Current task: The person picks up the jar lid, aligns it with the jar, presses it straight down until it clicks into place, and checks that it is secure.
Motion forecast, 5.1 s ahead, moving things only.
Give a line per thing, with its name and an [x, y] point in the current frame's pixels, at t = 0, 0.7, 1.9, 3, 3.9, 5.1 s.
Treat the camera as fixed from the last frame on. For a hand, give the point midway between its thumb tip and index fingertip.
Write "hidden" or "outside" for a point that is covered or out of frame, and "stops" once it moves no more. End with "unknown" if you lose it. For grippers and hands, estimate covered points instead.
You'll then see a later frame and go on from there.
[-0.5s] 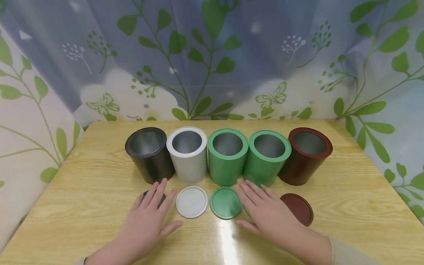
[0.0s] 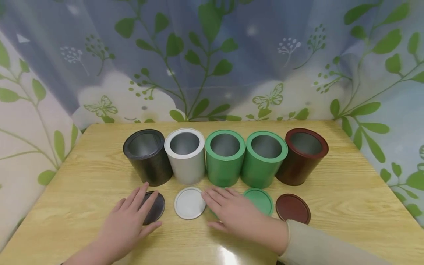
black round jar lid: [150, 207] [150, 207] [151, 206] [152, 204] [145, 195] [148, 168]
left hand: [163, 203] [152, 206] [153, 211] [155, 210] [149, 206] [150, 179]
right hand: [206, 204] [172, 204] [162, 207] [163, 204] [159, 196] [160, 172]

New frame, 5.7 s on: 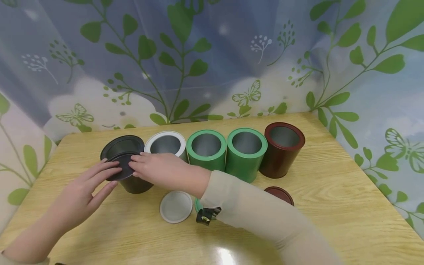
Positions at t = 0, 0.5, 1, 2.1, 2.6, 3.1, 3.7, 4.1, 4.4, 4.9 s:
black round jar lid: [123, 166] [121, 161] [122, 156] [124, 150] [122, 155] stops
left hand: [127, 175] [125, 169] [124, 163] [132, 152] [130, 156] [131, 158] stops
right hand: [137, 169] [135, 164] [134, 159] [132, 153] [132, 157] stops

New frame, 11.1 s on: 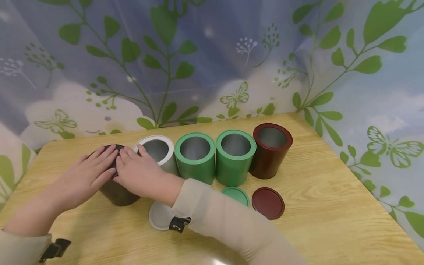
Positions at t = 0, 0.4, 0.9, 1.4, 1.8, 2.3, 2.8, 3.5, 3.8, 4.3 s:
left hand: [122, 160] [122, 159] [109, 164] [107, 162] [107, 163] [106, 161] [106, 169] [121, 189] [134, 198] [147, 206]

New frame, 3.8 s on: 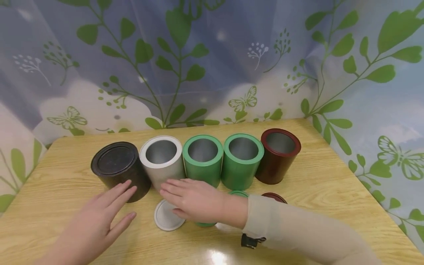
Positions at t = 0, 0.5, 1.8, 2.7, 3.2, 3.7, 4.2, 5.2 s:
white round jar lid: [170, 213] [170, 213] [171, 212] [171, 206] [171, 206] [169, 202] [166, 195] [162, 173]
left hand: [142, 197] [154, 206] [171, 213] [172, 210] [173, 211] [170, 208] [167, 203] [164, 181]
right hand: [170, 199] [180, 203] [179, 208] [180, 204] [181, 203] [179, 199] [177, 193] [174, 172]

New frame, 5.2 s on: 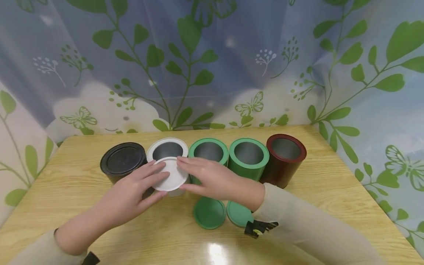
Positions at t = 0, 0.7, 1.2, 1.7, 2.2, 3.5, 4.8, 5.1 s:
white round jar lid: [169, 174] [169, 164] [170, 158] [169, 156] [169, 154] stops
left hand: [170, 182] [171, 171] [173, 166] [172, 163] [172, 162] [172, 154] stops
right hand: [181, 173] [180, 166] [180, 161] [179, 159] unknown

